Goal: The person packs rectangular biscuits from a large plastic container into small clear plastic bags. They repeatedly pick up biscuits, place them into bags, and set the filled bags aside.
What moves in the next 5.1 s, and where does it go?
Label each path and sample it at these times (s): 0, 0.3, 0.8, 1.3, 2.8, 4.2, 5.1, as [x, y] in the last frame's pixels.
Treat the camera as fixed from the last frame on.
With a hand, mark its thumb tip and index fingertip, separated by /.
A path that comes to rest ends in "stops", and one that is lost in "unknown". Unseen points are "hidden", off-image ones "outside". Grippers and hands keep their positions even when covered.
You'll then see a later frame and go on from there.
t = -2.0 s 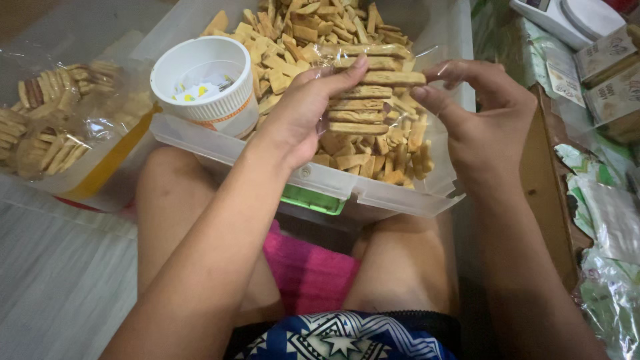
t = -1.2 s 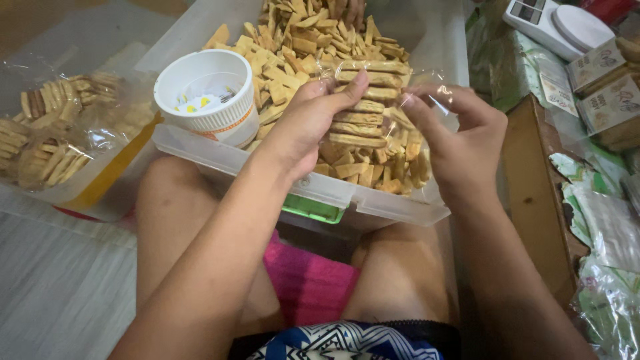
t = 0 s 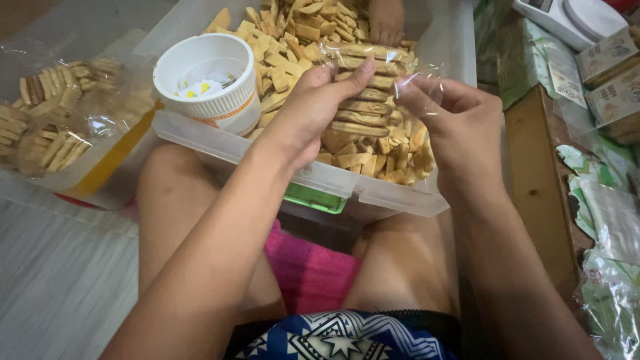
clear plastic bag of biscuits: [368, 90] [378, 94] [377, 93] [387, 88] [385, 92] [360, 67] [370, 76]
rectangular biscuit: hidden hidden hidden hidden hidden [466, 73] [427, 82]
left hand: [369, 62]/[379, 71] [386, 85]/[387, 81] [384, 93]/[385, 80] [382, 74]/[390, 91] [383, 84]/[390, 89] [350, 54]/[361, 58] [365, 60]/[381, 72]
right hand: [400, 90]/[403, 85] [407, 91]/[406, 89] [404, 97]/[408, 88] [414, 89]/[422, 81] [397, 107]/[400, 89] [479, 84]/[483, 74] [441, 90]/[453, 73]

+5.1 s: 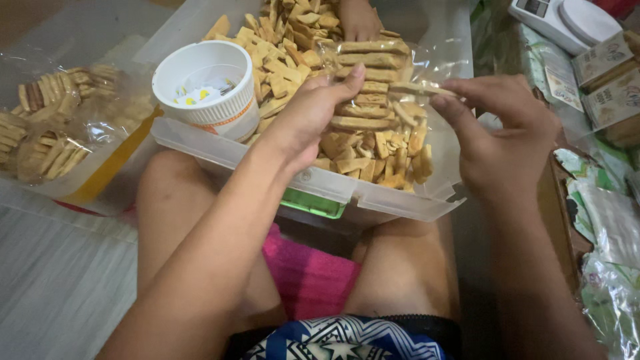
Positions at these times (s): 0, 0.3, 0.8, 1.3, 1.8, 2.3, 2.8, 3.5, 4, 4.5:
clear plastic bag of biscuits: [368, 84] [374, 91] [371, 87] [370, 84] [380, 94] [388, 100] [386, 91] [389, 97] [367, 76] [364, 75]
left hand: [363, 69]/[379, 80] [370, 80]/[382, 88] [366, 79]/[358, 85] [366, 73]/[366, 85] [380, 81]/[384, 87] [395, 98]/[387, 94] [388, 79]/[390, 81] [393, 93]/[388, 93] [367, 69]/[366, 74] [373, 69]/[359, 62]
right hand: [437, 98]/[450, 82] [437, 104]/[445, 93] [444, 119]/[445, 104] [459, 100]/[443, 100] [413, 108]/[400, 102] [410, 113]/[404, 111] [406, 114]/[406, 108] [408, 111]/[409, 101] [494, 65]/[476, 63] [377, 90]/[368, 82]

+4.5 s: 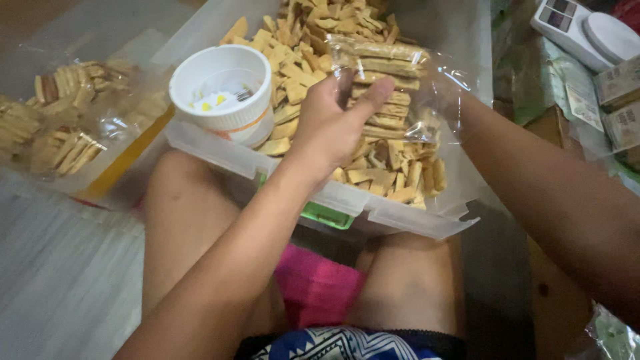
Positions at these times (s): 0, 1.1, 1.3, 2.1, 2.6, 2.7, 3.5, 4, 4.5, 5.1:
clear plastic bag of biscuits: [382, 88] [384, 83] [378, 82] [396, 109] [390, 113] [395, 116] [403, 133] [381, 139] [384, 148] [375, 159]
rectangular biscuit: hidden hidden hidden [465, 121] [452, 130] [455, 130] [438, 136] [399, 160] [389, 181] [377, 175]
left hand: [392, 84]/[377, 74] [382, 77]/[377, 75] [377, 74]/[373, 72] [396, 95]/[402, 109] [389, 98]/[399, 110] [390, 100]/[400, 109] [406, 119]/[412, 123] [367, 80]/[363, 117] [364, 92]/[360, 141] [360, 98]/[360, 135]
right hand: [391, 97]/[383, 88] [416, 51]/[416, 50] [435, 35]/[435, 37] [471, 133]/[480, 117] [459, 144]/[470, 129] [460, 141]/[473, 126] [443, 147]/[453, 134] [412, 173]/[424, 169] [398, 192]/[407, 184] [394, 195]/[401, 183]

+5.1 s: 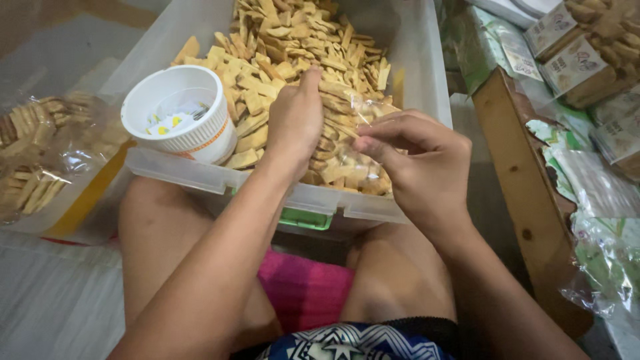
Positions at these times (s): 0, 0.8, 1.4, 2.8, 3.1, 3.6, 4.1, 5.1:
clear plastic bag of biscuits: [340, 122] [343, 121] [335, 116] [353, 91] [345, 107] [360, 97] [339, 101] [351, 103]
small white paper label: hidden hidden hidden hidden hidden [150, 130] [227, 114] [357, 86]
left hand: [316, 69]/[324, 110] [306, 58]/[321, 113] [333, 84]/[336, 94] [313, 76]/[340, 95] [330, 90]/[346, 89] [309, 104]/[318, 97] [336, 89]/[337, 85] [351, 93]/[357, 84]
right hand: [361, 146]/[366, 133] [362, 140]/[362, 134] [407, 101]/[400, 106] [364, 100]/[376, 76] [351, 74]/[346, 3] [165, 129]/[159, 118] outside [383, 89]/[378, 77]

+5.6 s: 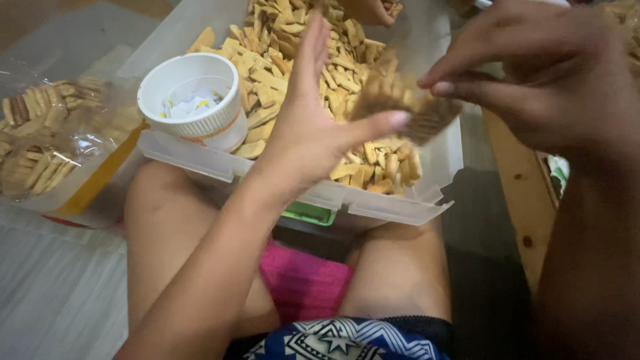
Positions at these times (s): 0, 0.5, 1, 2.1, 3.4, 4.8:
clear plastic bag of biscuits: [402, 100] [156, 107] [67, 110] [60, 114] stops
empty clear plastic bag: hidden hidden hidden [411, 95] [378, 132] [382, 147]
right hand: [439, 91]/[442, 88] [455, 68]/[447, 50] [478, 139]/[482, 121] [443, 111]/[432, 100] [412, 106]/[422, 83] [410, 148]/[413, 138]

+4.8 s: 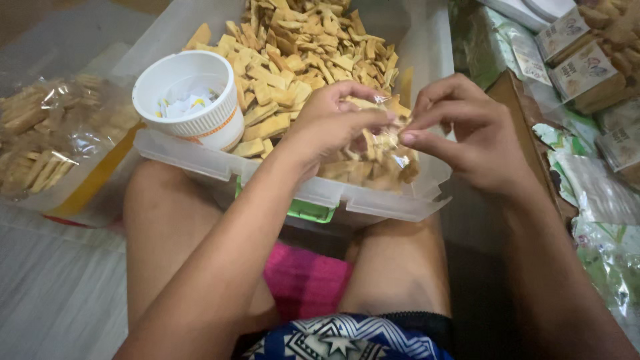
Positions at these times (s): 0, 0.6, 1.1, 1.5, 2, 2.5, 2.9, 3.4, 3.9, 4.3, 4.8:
empty clear plastic bag: [378, 140] [450, 84] [386, 87] [348, 61] [339, 41] [335, 41] [345, 44] [354, 59] [383, 83] [388, 93] [391, 99]
rectangular biscuit: hidden hidden hidden hidden hidden hidden hidden hidden [428, 54] [418, 82] [384, 112]
left hand: [384, 119]/[379, 107] [364, 83]/[371, 95] [355, 84]/[366, 89] [316, 54]/[335, 73] [296, 48]/[317, 61] [295, 47]/[317, 63] [305, 48]/[325, 67] [319, 49]/[335, 73] [354, 71]/[368, 87] [360, 78]/[370, 82] [371, 91]/[381, 88]
right hand: [407, 141]/[409, 131] [490, 60]/[481, 64] [424, 84]/[423, 74] [437, 69]/[426, 64] [367, 109]/[374, 107] [349, 140]/[358, 131] [342, 144]/[352, 130] [527, 10]/outside [465, 62]/[473, 44] [455, 94]/[460, 75] [417, 123]/[419, 100]

